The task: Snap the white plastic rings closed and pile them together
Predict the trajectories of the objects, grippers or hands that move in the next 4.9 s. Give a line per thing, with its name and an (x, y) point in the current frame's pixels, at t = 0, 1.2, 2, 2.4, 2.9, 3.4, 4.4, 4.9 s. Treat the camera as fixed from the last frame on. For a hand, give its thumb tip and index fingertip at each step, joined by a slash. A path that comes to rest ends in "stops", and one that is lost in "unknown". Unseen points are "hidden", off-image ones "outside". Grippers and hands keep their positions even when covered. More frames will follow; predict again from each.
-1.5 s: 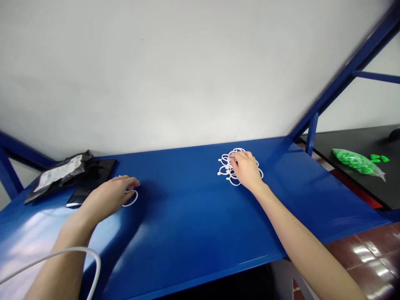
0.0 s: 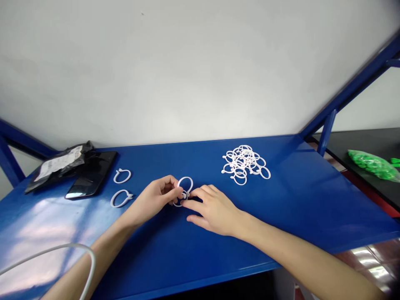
white plastic ring: (180, 201) (191, 198) (196, 200) (197, 207) (242, 165) hidden hidden hidden
white plastic ring: (185, 186) (148, 179) (148, 179) (148, 179) (149, 177) (155, 179) (196, 197) (197, 202)
left hand: (185, 187)/(179, 192) (192, 192)/(191, 195) (195, 196)/(193, 199) (199, 205)/(194, 212) (148, 178)/(152, 175) (149, 183)/(157, 179) (191, 195)/(191, 200) (192, 204)/(193, 209)
right hand: (187, 218)/(183, 205) (198, 199)/(195, 199) (198, 195)/(196, 199) (198, 204)/(199, 210) (237, 165)/(237, 166) (251, 164)/(247, 166) (199, 196)/(196, 197) (199, 200)/(196, 204)

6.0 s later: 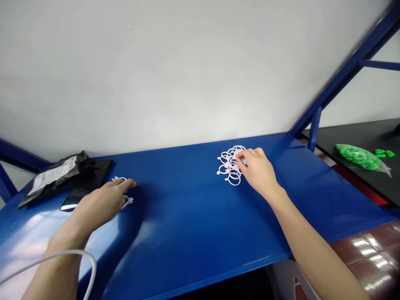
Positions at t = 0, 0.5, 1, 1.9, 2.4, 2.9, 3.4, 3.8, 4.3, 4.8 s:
white plastic ring: (125, 201) (168, 194) (185, 204) (190, 204) (192, 208) (217, 168) (242, 160) hidden hidden hidden
white plastic ring: (120, 181) (120, 181) (120, 181) (120, 181) (120, 181) (120, 181) (129, 182) (135, 182) (185, 192) (193, 199)
left hand: (120, 195)/(132, 187) (166, 191)/(163, 193) (186, 197)/(184, 202) (191, 202)/(189, 205) (192, 210)/(192, 216) (160, 180)/(158, 172) (134, 181)/(137, 175) (148, 182)/(138, 179) (185, 202)/(184, 204) (186, 200)/(188, 198)
right hand: (238, 159)/(236, 161) (217, 175)/(214, 171) (195, 201)/(192, 195) (194, 202)/(192, 204) (195, 210)/(195, 215) (216, 172)/(217, 174) (240, 159)/(238, 160) (211, 182)/(209, 180) (196, 196)/(194, 191) (196, 197)/(189, 201)

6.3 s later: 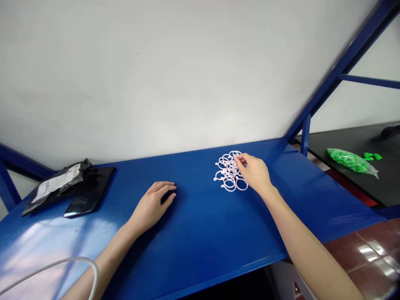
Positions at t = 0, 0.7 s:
right hand: (238, 159)/(236, 161) (197, 210)/(195, 205)

